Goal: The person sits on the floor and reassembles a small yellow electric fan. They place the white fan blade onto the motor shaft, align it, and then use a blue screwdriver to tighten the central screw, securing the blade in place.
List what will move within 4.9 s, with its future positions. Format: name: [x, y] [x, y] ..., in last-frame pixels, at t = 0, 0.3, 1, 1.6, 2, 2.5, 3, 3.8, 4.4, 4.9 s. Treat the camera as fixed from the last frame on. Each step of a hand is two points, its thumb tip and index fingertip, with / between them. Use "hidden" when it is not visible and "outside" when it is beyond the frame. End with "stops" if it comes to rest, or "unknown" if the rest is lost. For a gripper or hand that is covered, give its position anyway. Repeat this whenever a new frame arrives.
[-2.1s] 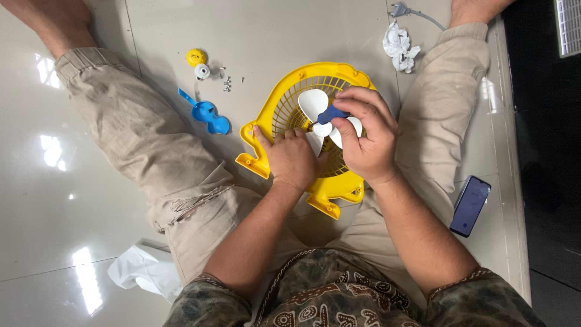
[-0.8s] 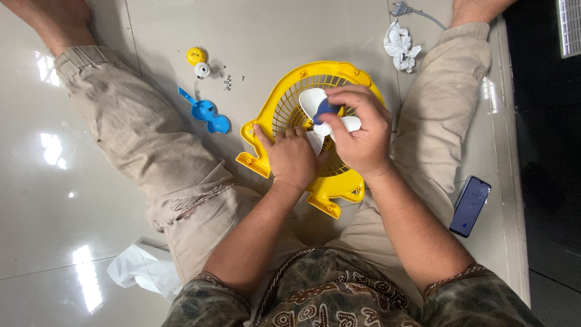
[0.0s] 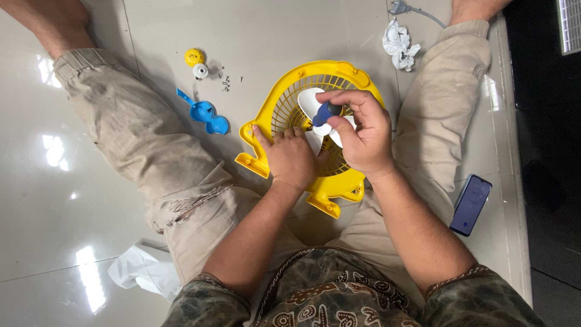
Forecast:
blue screwdriver: [325, 113] [326, 117] [366, 130] [353, 130] [347, 134] [357, 136] [342, 135] [343, 126] [343, 120] [363, 127]
right hand: [328, 120]/[335, 103] [311, 125]/[331, 102] [378, 131]/[392, 118] [354, 138]/[370, 123] [349, 143]/[365, 130] [345, 140]/[377, 133] [339, 147]/[353, 131] [350, 133]/[354, 121] [347, 123]/[352, 105] [379, 124]/[384, 112]

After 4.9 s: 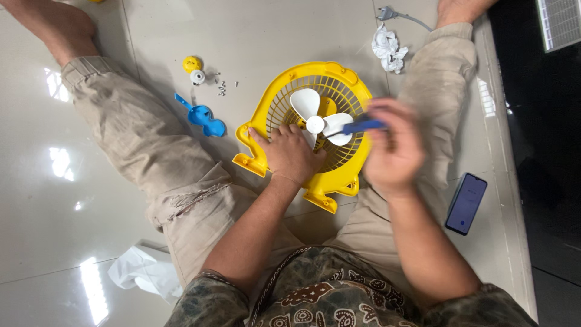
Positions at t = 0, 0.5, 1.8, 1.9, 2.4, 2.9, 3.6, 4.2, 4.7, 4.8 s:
yellow fan grille housing: [311, 128] [300, 138] [312, 146] [311, 147] [315, 148] [316, 152] [320, 141] [324, 129] [333, 131] [337, 131]
white fan blade: [315, 124] [319, 135] [331, 144] [326, 146] [315, 154] [323, 150] [319, 138] [333, 129] [350, 129] [356, 130]
blue screwdriver: [358, 127] [398, 102] [389, 99] stops
fan motor with yellow bracket: [320, 118] [331, 133] [339, 154] [331, 158] [317, 163] [333, 142] [309, 136] hidden hidden hidden
left hand: [323, 154]/[289, 134] [305, 161]/[285, 122] [304, 165]/[296, 132] [303, 168]/[296, 134] [306, 173]/[294, 144] [317, 171]/[301, 147] [271, 130]/[263, 135] [305, 148]/[297, 153] [334, 171]/[323, 168] [343, 178]/[330, 174]
right hand: [372, 123]/[375, 110] [394, 87]/[398, 74] [321, 154]/[326, 149] [323, 148]/[327, 146] [325, 150]/[329, 151] [317, 159]/[326, 159] [327, 150]/[327, 137] [322, 143]/[324, 131] [342, 128]/[335, 136] [337, 133]/[339, 138]

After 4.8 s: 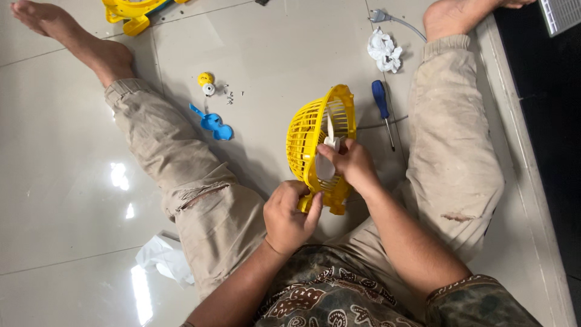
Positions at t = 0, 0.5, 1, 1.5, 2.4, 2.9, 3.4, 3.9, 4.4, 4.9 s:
yellow fan grille housing: [320, 145] [327, 149] [325, 152] [333, 160] [341, 158] [340, 158] [324, 159] [317, 158] [318, 144] [306, 136]
white fan blade: [330, 145] [339, 147] [343, 145] [341, 144] [344, 147] [346, 149] [332, 145] [334, 143] [321, 136] [307, 130]
fan motor with yellow bracket: hidden hidden hidden [324, 161] [327, 166] [326, 164] [314, 163] [313, 158] [308, 148] [302, 143]
left hand: [320, 193]/[306, 190] [320, 191]/[306, 188] [328, 225]/[314, 191] [287, 153]/[303, 150] [285, 155]/[292, 140] [284, 155]/[292, 140] [280, 151]/[298, 143] [292, 152]/[309, 147] [272, 141]/[293, 146] [263, 147]/[256, 144]
right hand: [325, 146]/[329, 151] [335, 155]/[339, 146] [340, 152]/[340, 141] [344, 155]/[338, 151] unknown

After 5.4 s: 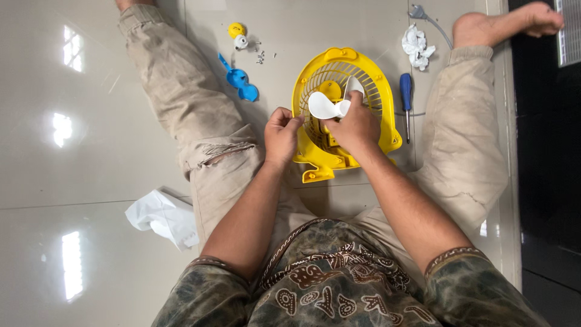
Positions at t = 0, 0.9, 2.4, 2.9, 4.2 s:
yellow fan grille housing: [343, 114] [348, 113] [340, 113] [343, 112] [328, 117]
white fan blade: [340, 107] [343, 111] [372, 106] [397, 89] [376, 114]
fan motor with yellow bracket: [333, 123] [336, 124] [349, 109] [366, 105] [353, 121]
left hand: [301, 116]/[296, 120] [304, 120]/[297, 123] [299, 122]/[292, 126] [299, 122]/[292, 127] [364, 146]/[359, 93]
right hand: [328, 119]/[350, 96] [341, 120]/[353, 104] [367, 103]/[370, 99] [393, 98]/[387, 91] [375, 117]/[376, 112]

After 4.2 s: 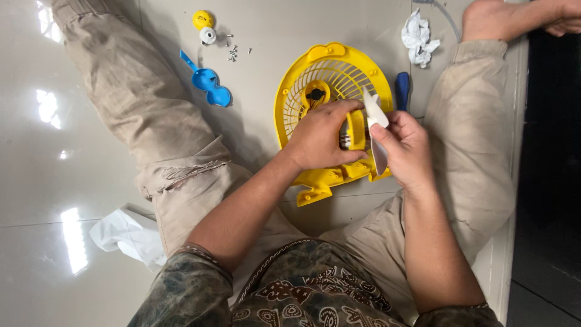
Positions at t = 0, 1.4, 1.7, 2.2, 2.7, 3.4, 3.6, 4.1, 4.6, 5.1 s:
white fan blade: [377, 123] [390, 115] [389, 118] [381, 117] [349, 115] [352, 111] [354, 111] [357, 110] [360, 111] [363, 112]
fan motor with yellow bracket: [352, 130] [356, 128] [355, 129] [352, 126] [325, 121] [327, 121] [328, 119] [330, 118] stops
left hand: [363, 158]/[359, 102] [340, 148]/[356, 90] [315, 88]/[351, 90] [362, 154]/[355, 95] [328, 113]/[334, 99] [335, 114]/[338, 102] [340, 114]/[337, 103] [342, 115]/[336, 104] [344, 116]/[335, 104] [346, 119]/[332, 104]
right hand: [376, 126]/[377, 120] [391, 121]/[378, 116] [392, 123]/[378, 125] [382, 118]/[371, 126] [365, 138]/[376, 106] [339, 128]/[362, 97] [348, 121]/[359, 102] [352, 122]/[357, 111] [352, 123]/[358, 114] [356, 123]/[361, 114]

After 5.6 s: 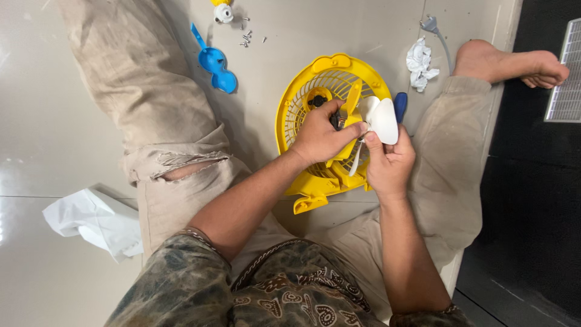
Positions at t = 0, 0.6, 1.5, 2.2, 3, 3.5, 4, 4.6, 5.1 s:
yellow fan grille housing: [334, 128] [334, 128] [334, 128] [334, 128] [334, 128] [334, 128] [350, 129] [344, 127] [344, 126]
white fan blade: [379, 123] [382, 121] [382, 124] [375, 128] [384, 125] [404, 117] [394, 124] stops
fan motor with yellow bracket: [347, 124] [349, 123] [348, 123] [346, 125] [351, 128] [374, 125] [366, 129] stops
left hand: [365, 128]/[349, 106] [362, 130]/[350, 109] [365, 130]/[351, 108] [362, 135]/[355, 110] [360, 131]/[355, 100] [335, 106]/[333, 58] [317, 105]/[300, 74] [309, 103]/[294, 73] [310, 97]/[293, 75]
right hand: [372, 135]/[378, 125] [372, 131]/[376, 124] [374, 136]/[379, 129] [369, 137]/[379, 128] [378, 133]/[384, 125] [400, 124]/[407, 115] [391, 132]/[401, 122] stops

